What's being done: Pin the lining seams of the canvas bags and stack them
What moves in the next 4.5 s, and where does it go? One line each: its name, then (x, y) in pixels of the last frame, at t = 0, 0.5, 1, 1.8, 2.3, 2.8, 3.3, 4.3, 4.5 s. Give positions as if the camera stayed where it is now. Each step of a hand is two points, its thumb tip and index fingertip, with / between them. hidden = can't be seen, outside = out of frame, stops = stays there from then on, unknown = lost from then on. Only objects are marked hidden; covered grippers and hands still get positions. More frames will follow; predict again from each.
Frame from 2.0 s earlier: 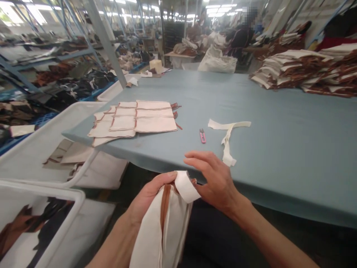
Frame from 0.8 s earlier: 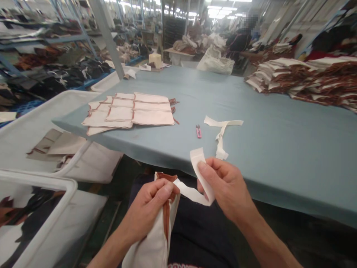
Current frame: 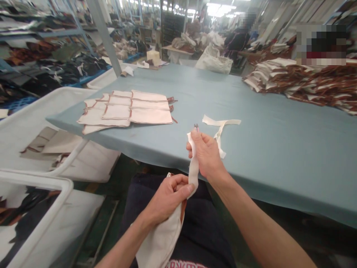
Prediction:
cream canvas bag with brown lining: (163, 231) (159, 214) (164, 221) (165, 230) (168, 229) (169, 231) (167, 226) (168, 239) (166, 242)
white binding tape strip: (193, 164) (187, 168) (186, 177) (184, 186) (186, 190) (188, 195) (188, 195) (183, 189) (183, 191)
left hand: (197, 187)/(192, 195) (177, 175)/(183, 185) (185, 184)/(176, 201) (166, 181)/(175, 197) (176, 191)/(186, 199) (186, 198)/(185, 208) (187, 196)/(183, 206) (187, 201)/(183, 205) (186, 206)/(184, 206)
right hand: (190, 128)/(191, 145) (182, 169)/(190, 178) (174, 185)/(195, 192) (184, 189)/(189, 204) (184, 193)/(194, 212) (180, 197)/(197, 213) (188, 199)/(196, 214) (188, 193)/(186, 199) (185, 194)/(185, 201)

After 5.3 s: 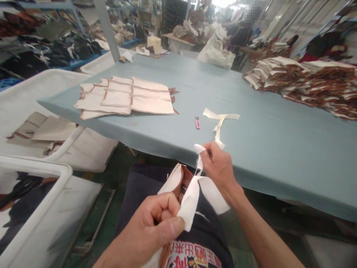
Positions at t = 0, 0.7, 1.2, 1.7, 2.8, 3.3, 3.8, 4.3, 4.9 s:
cream canvas bag with brown lining: (174, 205) (162, 198) (155, 184) (150, 171) (165, 207) (165, 216) (165, 205) (149, 203) (187, 205)
white fabric strip with folded end: (199, 158) (217, 145) (200, 127) (182, 130) (185, 131) stops
white binding tape strip: (200, 192) (182, 207) (166, 186) (154, 168) (176, 176) (178, 181) (190, 171) (168, 199) (187, 187)
left hand: (184, 217)/(170, 226) (149, 215)/(147, 228) unknown
right hand: (199, 151)/(202, 157) (216, 124)/(218, 133) (196, 118)/(200, 128) (181, 123)/(184, 115) (175, 175)/(168, 174) (177, 170)/(171, 171) (184, 167)/(186, 175) (167, 197)/(167, 201) (181, 182)/(189, 196)

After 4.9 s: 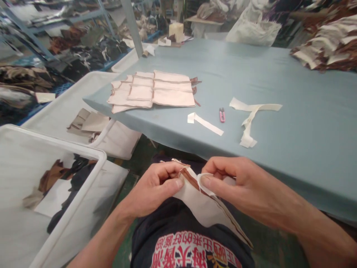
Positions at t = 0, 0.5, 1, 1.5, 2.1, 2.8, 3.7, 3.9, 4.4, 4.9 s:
cream canvas bag with brown lining: (205, 203) (203, 202) (201, 201) (200, 199) (197, 193) (196, 191) (197, 192) (197, 194) (199, 200) (199, 206)
white binding tape strip: (206, 183) (211, 181) (207, 179) (206, 178) (207, 175) (201, 175) (197, 182) (198, 182) (201, 188) (202, 188)
left hand: (186, 181)/(193, 183) (191, 191)/(200, 191) (193, 188)/(192, 191) (193, 185)/(200, 188) (186, 178)/(192, 188) (186, 180)/(194, 188) (186, 181)/(196, 185) (186, 181)/(195, 186) (185, 179)/(192, 190) (195, 177)/(187, 191)
right hand: (200, 178)/(209, 193) (211, 177)/(221, 189) (207, 174)/(218, 186) (207, 174)/(218, 186) (199, 170)/(208, 182) (198, 173)/(198, 177) (194, 176)/(198, 179) (193, 175)/(198, 180) (187, 175)/(197, 179) (198, 191)/(199, 187)

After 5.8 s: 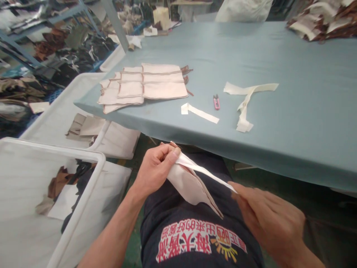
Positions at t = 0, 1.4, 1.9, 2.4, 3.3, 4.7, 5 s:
cream canvas bag with brown lining: (189, 183) (179, 186) (180, 190) (176, 189) (173, 203) (177, 204) (176, 204)
white binding tape strip: (204, 170) (193, 182) (190, 190) (192, 190) (182, 211) (187, 207) (186, 208)
left hand: (180, 150)/(175, 165) (175, 162)/(172, 177) (165, 170)/(162, 186) (156, 159)/(154, 175) (178, 188)/(179, 183) (181, 174)/(178, 183) (178, 173)/(178, 180)
right hand: (235, 195)/(225, 190) (213, 206)/(223, 221) (220, 202)/(216, 205) (236, 211)/(233, 217) (185, 187)/(179, 164) (192, 170)/(190, 173) (188, 173)/(188, 177)

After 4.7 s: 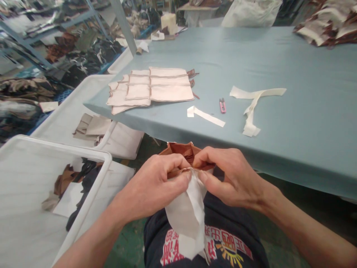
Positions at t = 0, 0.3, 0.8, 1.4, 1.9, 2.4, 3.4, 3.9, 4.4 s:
cream canvas bag with brown lining: (186, 205) (185, 205) (184, 204) (191, 212) (192, 206) (195, 207) (194, 210) (185, 218) (175, 204)
white binding tape strip: (196, 208) (195, 209) (193, 209) (202, 224) (198, 223) (198, 234) (195, 236) (192, 244) (180, 217)
left hand: (190, 175)/(187, 184) (187, 174)/(187, 181) (178, 180)/(188, 176) (187, 193)/(194, 186) (191, 180)/(177, 186) (212, 209)/(183, 197) (200, 210)/(176, 206) (195, 234)/(171, 216) (165, 214)/(157, 200)
right hand: (201, 171)/(198, 174) (196, 174)/(197, 179) (195, 175)/(196, 184) (203, 187)/(207, 193) (209, 186)/(208, 195) (204, 188)/(204, 198) (204, 203)/(203, 210) (196, 217)/(209, 224) (186, 196)/(200, 204)

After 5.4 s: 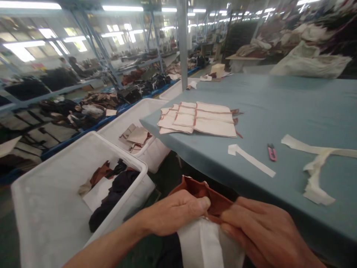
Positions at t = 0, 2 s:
left hand: (212, 201)/(194, 230) (168, 120)/(168, 117)
right hand: (228, 218)/(229, 236) (228, 157)/(230, 158)

